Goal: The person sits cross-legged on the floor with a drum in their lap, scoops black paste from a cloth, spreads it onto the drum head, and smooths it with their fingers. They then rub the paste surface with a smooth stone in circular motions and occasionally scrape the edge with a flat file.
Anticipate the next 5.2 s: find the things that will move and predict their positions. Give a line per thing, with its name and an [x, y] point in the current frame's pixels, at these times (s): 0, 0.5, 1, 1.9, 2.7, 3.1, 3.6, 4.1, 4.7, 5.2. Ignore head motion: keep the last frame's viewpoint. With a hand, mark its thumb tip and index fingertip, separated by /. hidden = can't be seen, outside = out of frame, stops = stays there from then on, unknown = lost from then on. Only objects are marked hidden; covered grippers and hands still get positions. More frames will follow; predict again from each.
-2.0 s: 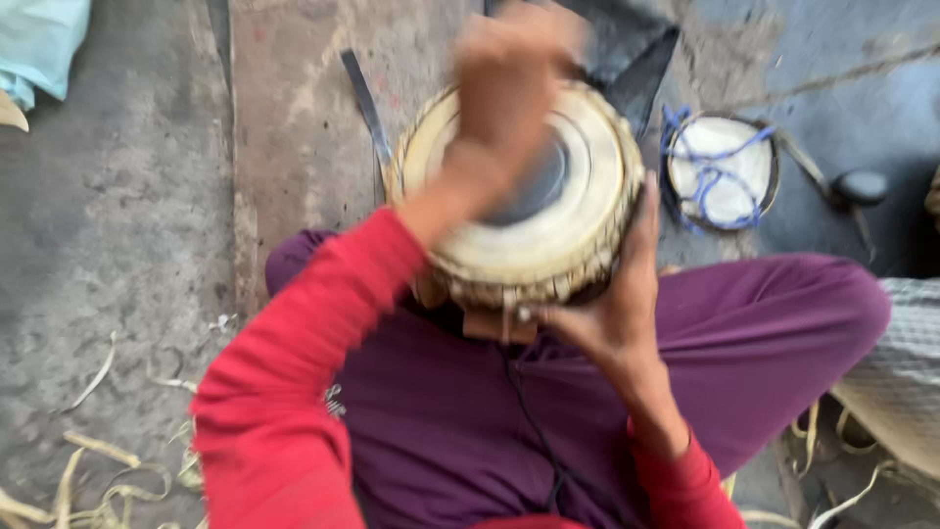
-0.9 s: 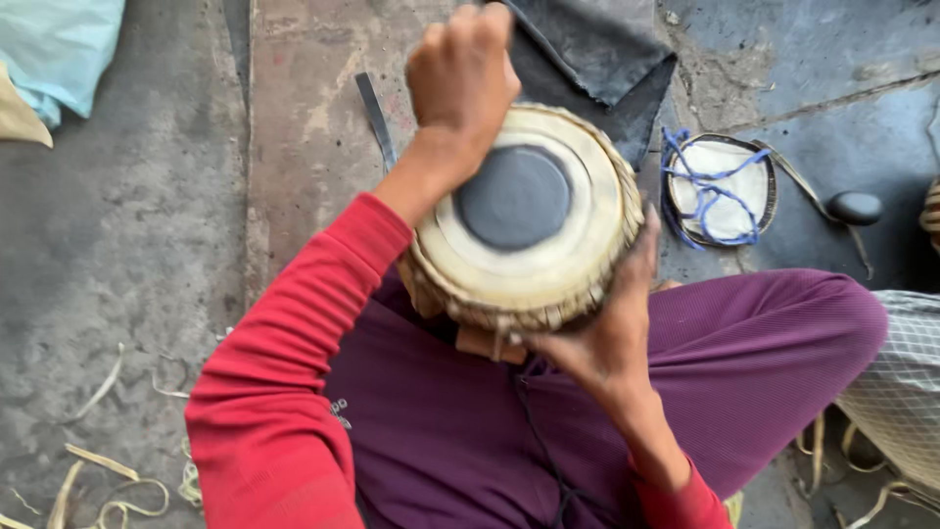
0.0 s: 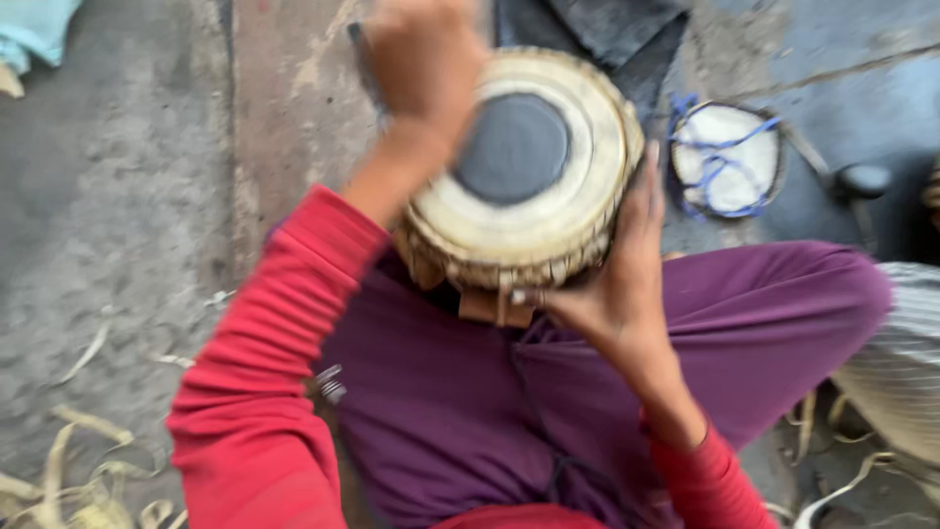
tabla drum with cream head and black center: [514, 169] [511, 165] [495, 160] [527, 168] [525, 182] [534, 193] [534, 193] [542, 210] [561, 203] [559, 215]
smooth black polishing stone: hidden hidden hidden hidden [542, 170] [650, 186] [619, 179] [542, 155] hidden hidden
left hand: [518, 84]/[504, 76] [557, 37]/[546, 41] [521, 99]/[516, 109] [499, 66]/[506, 73] [434, 228]/[426, 181] [518, 175]/[501, 154] [546, 427]/[602, 349] [513, 144]/[517, 75] [508, 134]/[514, 83] [509, 130]/[515, 80]
right hand: [519, 284]/[648, 147] [509, 284]/[638, 148] [503, 300]/[640, 172] [518, 292]/[648, 168] [546, 176]/[558, 89] [676, 82]/[672, 42] [630, 95]/[642, 55] [558, 64]/[546, 27] unknown

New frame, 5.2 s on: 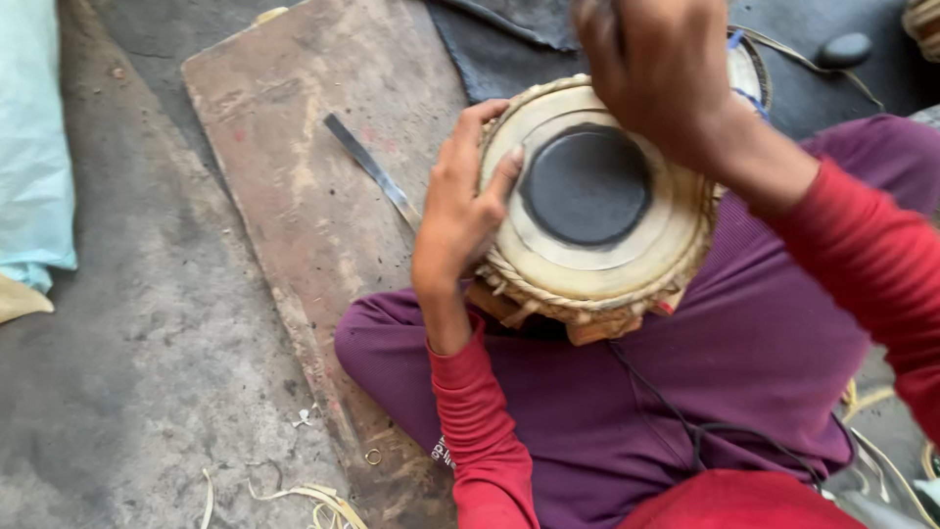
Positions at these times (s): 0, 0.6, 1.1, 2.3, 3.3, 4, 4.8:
tabla drum with cream head and black center: [590, 203] [580, 209] [585, 205] [602, 206] [605, 209] [608, 212] [613, 205]
left hand: [517, 147]/[502, 101] [507, 155]/[494, 109] [515, 148]/[499, 104] [530, 155]/[506, 107] [508, 143]/[505, 112] [511, 140]/[509, 109] [514, 153]/[503, 140]

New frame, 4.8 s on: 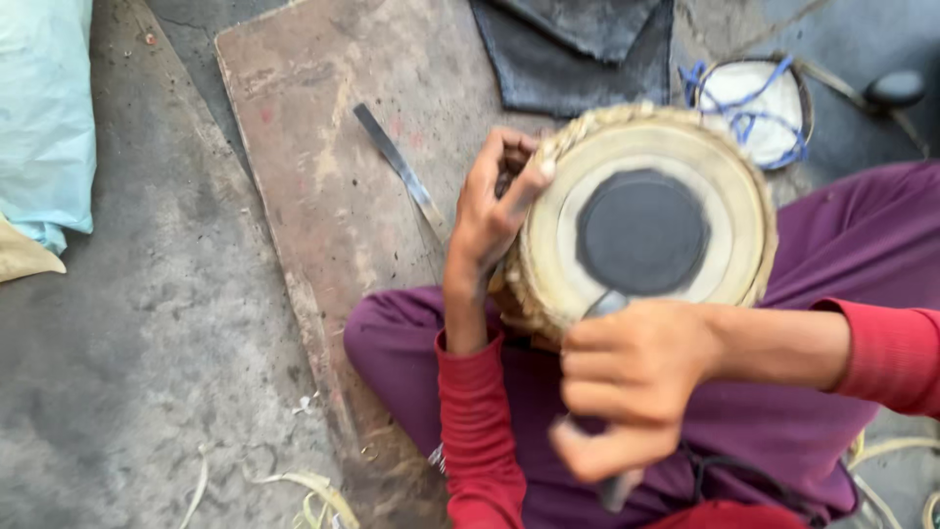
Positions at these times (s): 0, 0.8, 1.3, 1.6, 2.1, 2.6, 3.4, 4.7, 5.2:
tabla drum with cream head and black center: [642, 232] [653, 224] [633, 225] [620, 220] [613, 228] [627, 222] [697, 181] stops
smooth black polishing stone: hidden hidden [831, 382] [798, 386] [801, 378] [746, 240] [733, 172] hidden hidden
left hand: [546, 169]/[536, 153] [538, 164]/[527, 169] [534, 181]/[491, 160] [625, 187]/[541, 117] [710, 274]/[675, 170] [563, 312]/[540, 273] [688, 263]/[678, 199] [668, 262]/[634, 221] [686, 251]/[643, 210]

